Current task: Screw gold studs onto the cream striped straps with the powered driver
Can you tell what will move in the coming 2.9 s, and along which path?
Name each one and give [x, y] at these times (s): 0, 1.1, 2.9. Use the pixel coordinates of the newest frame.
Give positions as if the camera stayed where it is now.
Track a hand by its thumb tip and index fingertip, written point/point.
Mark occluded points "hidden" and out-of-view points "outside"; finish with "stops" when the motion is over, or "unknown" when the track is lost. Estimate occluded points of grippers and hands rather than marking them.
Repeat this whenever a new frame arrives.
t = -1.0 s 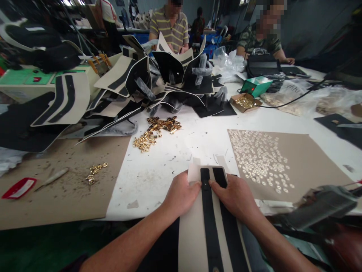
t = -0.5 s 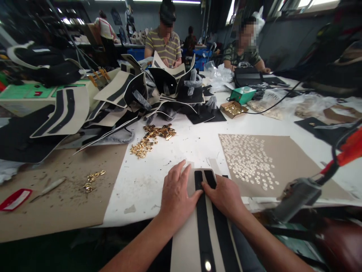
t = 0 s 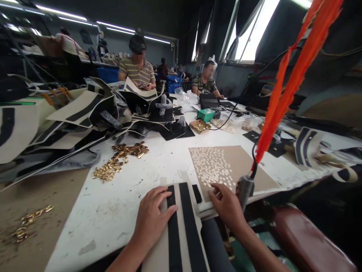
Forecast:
cream panel with black stripes: [179, 229] [178, 245] [177, 252]
grey powered screwdriver: [244, 192] [244, 192] [254, 198]
left hand: [172, 205]/[172, 195] [174, 211]/[171, 199] [175, 212]/[171, 200]
right hand: [209, 192]/[208, 186] [224, 196]/[226, 200] [255, 203]/[264, 197]

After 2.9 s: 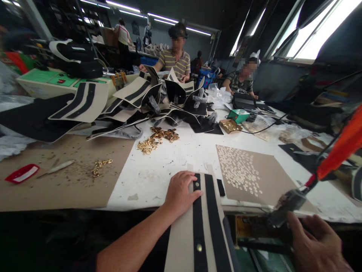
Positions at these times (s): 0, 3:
cream panel with black stripes: [199, 224] [199, 212]
grey powered screwdriver: [287, 208] [228, 165]
right hand: [288, 212]/[298, 211] [203, 170]/[207, 174]

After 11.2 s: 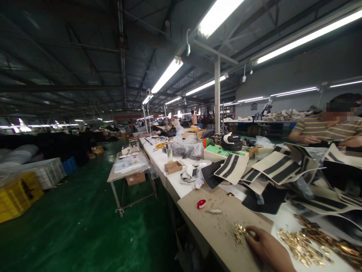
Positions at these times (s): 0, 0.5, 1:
right hand: [247, 233]/[245, 230] [247, 235]/[245, 234] [320, 265]/[321, 269]

